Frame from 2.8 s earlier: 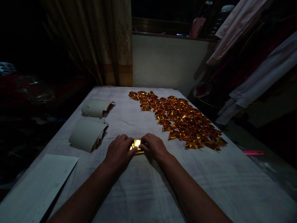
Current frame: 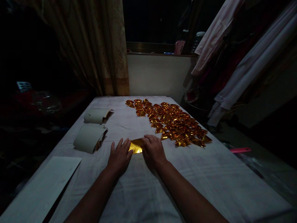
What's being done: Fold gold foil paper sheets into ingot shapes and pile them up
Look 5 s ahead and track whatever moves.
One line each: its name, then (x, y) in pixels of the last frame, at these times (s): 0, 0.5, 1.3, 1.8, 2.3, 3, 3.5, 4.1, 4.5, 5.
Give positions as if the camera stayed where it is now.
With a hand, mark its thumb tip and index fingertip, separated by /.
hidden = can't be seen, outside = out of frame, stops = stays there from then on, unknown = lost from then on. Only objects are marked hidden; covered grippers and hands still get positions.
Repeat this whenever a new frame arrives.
left hand: (130, 150)/(131, 141) (128, 150)/(129, 140) (132, 149)/(133, 140) (129, 151)/(131, 149) (133, 153)/(131, 155) (128, 150)/(128, 152) (127, 147)/(124, 153) (127, 147)/(124, 153) (127, 147)/(124, 153) (133, 153)/(138, 150)
right hand: (142, 146)/(140, 139) (137, 149)/(137, 140) (142, 149)/(141, 140) (144, 151)/(141, 139) (140, 154)/(139, 153) (142, 149)/(141, 150) (143, 146)/(144, 149) (143, 146)/(144, 149) (143, 146)/(144, 149) (143, 146)/(141, 147)

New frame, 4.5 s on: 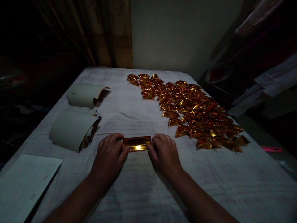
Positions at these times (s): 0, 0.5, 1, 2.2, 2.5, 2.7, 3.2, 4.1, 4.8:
gold foil paper sheet: (137, 144) (138, 142) (139, 143) (136, 143) (137, 142) (138, 142) (137, 142) (136, 148) (133, 165)
left hand: (127, 146)/(123, 153) (136, 157)/(143, 152) (132, 158)/(140, 148) (119, 158)/(125, 146) (130, 160)/(132, 147) (143, 161)/(146, 148) (120, 163)/(124, 149) (127, 148)/(125, 149) (128, 150)/(128, 132)
right hand: (150, 144)/(151, 148) (150, 144)/(147, 145) (149, 144)/(148, 146) (139, 159)/(140, 142) (144, 159)/(145, 142) (144, 159)/(145, 142) (144, 159)/(146, 142) (154, 154)/(151, 142) (157, 154)/(153, 142)

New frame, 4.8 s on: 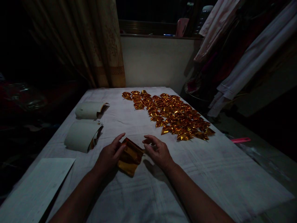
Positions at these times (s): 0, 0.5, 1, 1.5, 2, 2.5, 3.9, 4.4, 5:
gold foil paper sheet: (130, 157) (131, 161) (131, 148) (130, 151) stops
left hand: (125, 144)/(125, 134) (133, 146)/(137, 130) (134, 165)/(135, 154) (128, 165)/(128, 165) (124, 159)/(125, 151) (124, 159)/(127, 152) (115, 174)/(126, 166) (117, 167)/(120, 170) (127, 162)/(125, 158)
right hand: (146, 144)/(143, 137) (142, 146)/(137, 143) (139, 156)/(137, 153) (142, 154)/(141, 153) (143, 152)/(140, 147) (143, 153)/(141, 146) (129, 179)/(125, 162) (142, 169)/(139, 154) (144, 167)/(140, 153)

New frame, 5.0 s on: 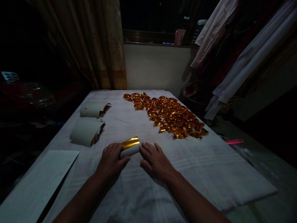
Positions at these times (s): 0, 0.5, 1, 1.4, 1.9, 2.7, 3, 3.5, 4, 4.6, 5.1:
gold foil paper sheet: (130, 147) (133, 146) (135, 151) (141, 153) (140, 151) (141, 151) (139, 148) (141, 146) stops
left hand: (127, 156)/(125, 153) (128, 152)/(127, 153) (133, 149)/(128, 147) (131, 147)/(133, 140) (139, 161)/(140, 147) (138, 162)/(140, 151) (135, 154)/(137, 155) (135, 152)/(139, 147) (143, 165)/(145, 150) stops
right hand: (142, 161)/(138, 148) (145, 156)/(143, 143) (145, 150)/(143, 140) (150, 146)/(149, 136) (146, 151)/(145, 136) (145, 158)/(142, 151) (146, 152)/(143, 151) (145, 146)/(147, 148) (144, 144)/(148, 146) (145, 143)/(148, 145) (149, 141)/(149, 144)

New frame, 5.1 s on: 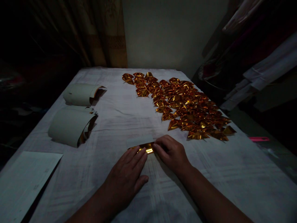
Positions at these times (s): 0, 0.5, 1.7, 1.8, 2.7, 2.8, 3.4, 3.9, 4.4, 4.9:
gold foil paper sheet: (143, 147) (142, 146) (142, 147) (142, 147) (132, 132) (135, 129) (135, 131) (137, 130) (136, 130) (134, 132)
left hand: (146, 176)/(149, 155) (145, 175)/(149, 154) (142, 177)/(144, 156) (135, 179)/(138, 158) (129, 142)/(131, 138) (129, 143)/(131, 136) (144, 150)/(145, 133) (134, 155)/(134, 136) (131, 151)/(132, 136) (129, 149)/(134, 142)
right hand: (155, 143)/(155, 146) (150, 146)/(152, 147) (155, 147)/(153, 143) (155, 147)/(153, 144) (136, 135)/(133, 124) (130, 143)/(129, 129) (141, 141)/(142, 127) (141, 141)/(142, 127) (133, 149)/(131, 133) (139, 144)/(141, 129)

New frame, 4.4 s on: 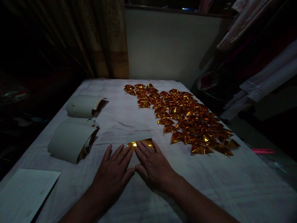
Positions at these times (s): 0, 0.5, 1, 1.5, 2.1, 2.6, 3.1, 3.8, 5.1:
gold foil paper sheet: (138, 144) (137, 146) (136, 148) (134, 147) (134, 146) (135, 146) (136, 151) (136, 149) (136, 148)
left hand: (134, 168)/(135, 151) (132, 166)/(136, 158) (130, 157)/(132, 150) (130, 157)/(134, 151) (129, 155)/(132, 151) (130, 157)/(133, 152) (131, 160)/(133, 162) (129, 156)/(129, 158) (131, 153)/(127, 157)
right hand: (136, 165)/(133, 147) (142, 160)/(144, 142) (142, 157)/(140, 142) (135, 156)/(135, 153) (132, 154)/(131, 151) (134, 153)/(132, 153) (133, 158)/(133, 158) (137, 154)/(137, 157) (137, 153)/(138, 156)

